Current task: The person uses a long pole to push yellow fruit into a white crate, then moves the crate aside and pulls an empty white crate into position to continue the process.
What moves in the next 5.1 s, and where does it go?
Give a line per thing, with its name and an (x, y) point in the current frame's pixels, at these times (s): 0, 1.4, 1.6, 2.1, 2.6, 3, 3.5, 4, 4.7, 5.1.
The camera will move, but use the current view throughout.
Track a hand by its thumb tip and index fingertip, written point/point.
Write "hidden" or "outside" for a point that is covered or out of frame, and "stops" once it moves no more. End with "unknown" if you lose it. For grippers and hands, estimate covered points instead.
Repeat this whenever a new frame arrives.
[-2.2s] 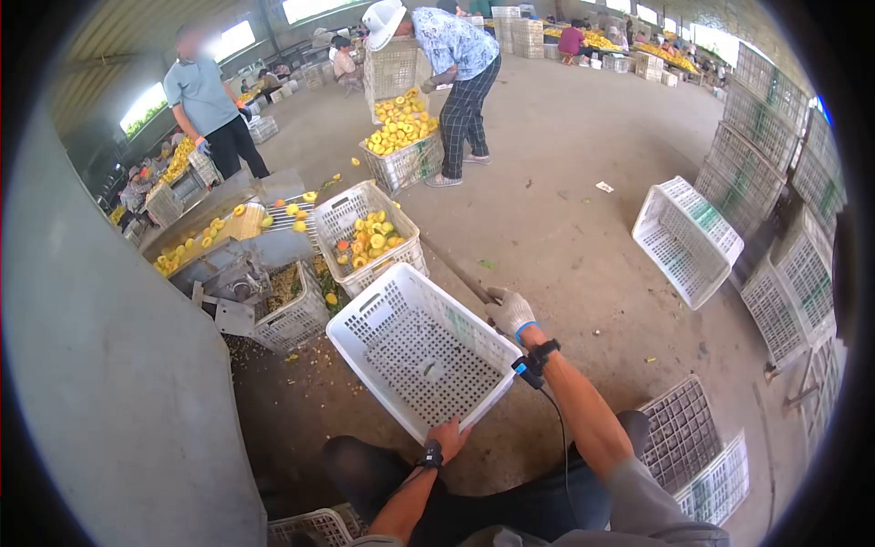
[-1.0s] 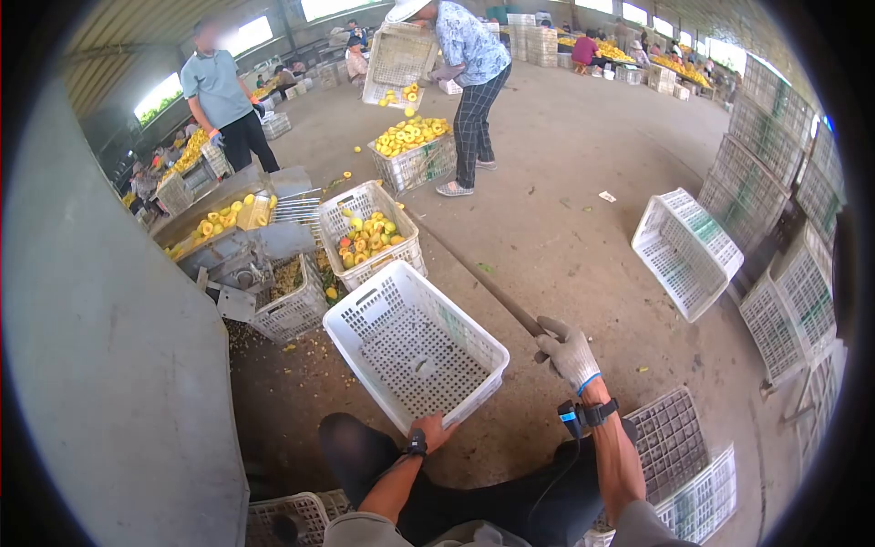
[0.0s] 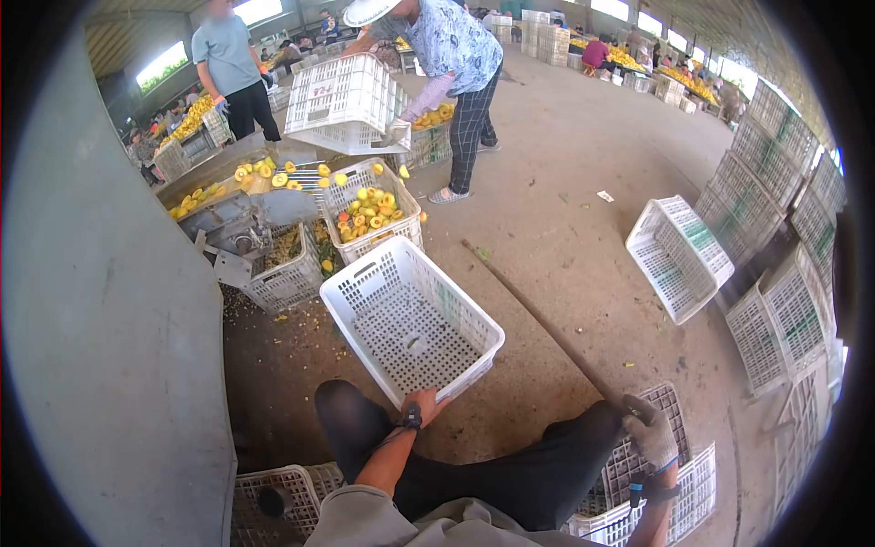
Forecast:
long wooden pole: (547, 325) (610, 343) (627, 346) (592, 329) (573, 314) (576, 313) (580, 303) (582, 303) (580, 300) (586, 308)
empty white plastic crate: (412, 324) (412, 311) stops
yellow fruit pieces: hidden (492, 336) (492, 336) (492, 336) (493, 330) (501, 343) (528, 331) hidden hidden hidden
left hand: (451, 399)/(432, 396) (449, 355)/(437, 341) (472, 335)/(465, 322) (515, 347)/(515, 339) (495, 337)/(501, 321) (501, 346)/(508, 333) (527, 337)/(540, 317) (456, 300)/(443, 274) (466, 356)/(446, 359) (464, 358)/(447, 355)
right hand: (630, 422)/(630, 402) (640, 422)/(646, 402) (646, 422)/(651, 404) (640, 415)/(647, 405) (639, 402)/(648, 390) (641, 400)/(649, 388) (642, 403)/(650, 394) stops

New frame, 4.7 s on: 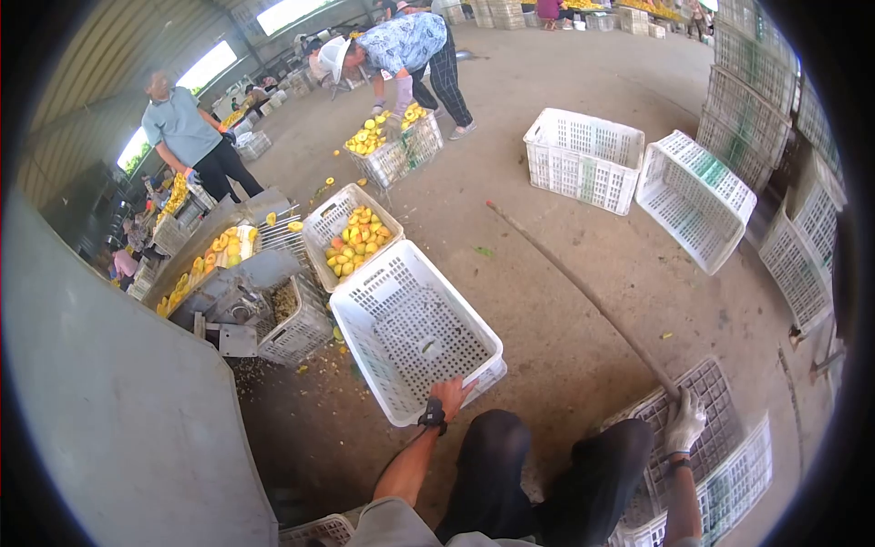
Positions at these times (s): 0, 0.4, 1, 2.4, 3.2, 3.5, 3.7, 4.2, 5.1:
long wooden pole: (591, 293) (599, 301) (610, 308) (587, 299) stops

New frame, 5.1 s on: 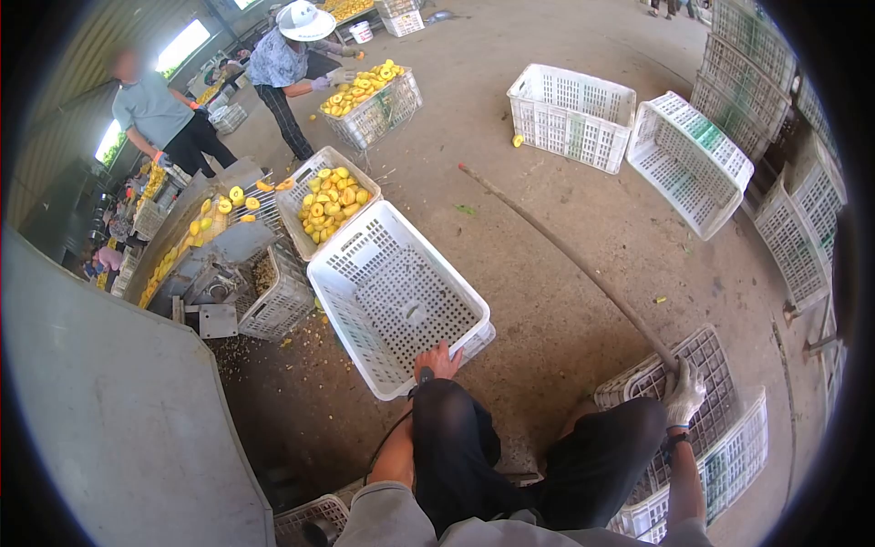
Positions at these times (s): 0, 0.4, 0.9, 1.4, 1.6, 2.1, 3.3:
long wooden pole: (580, 261) (579, 262) (580, 263) (579, 264) (579, 264) (579, 264) (577, 291)
right hand: (676, 374)/(684, 360) (675, 374)/(684, 361) (675, 374)/(684, 360) (675, 375)/(684, 361) (676, 374)/(684, 360) (676, 374)/(684, 360) (689, 403)/(685, 399)

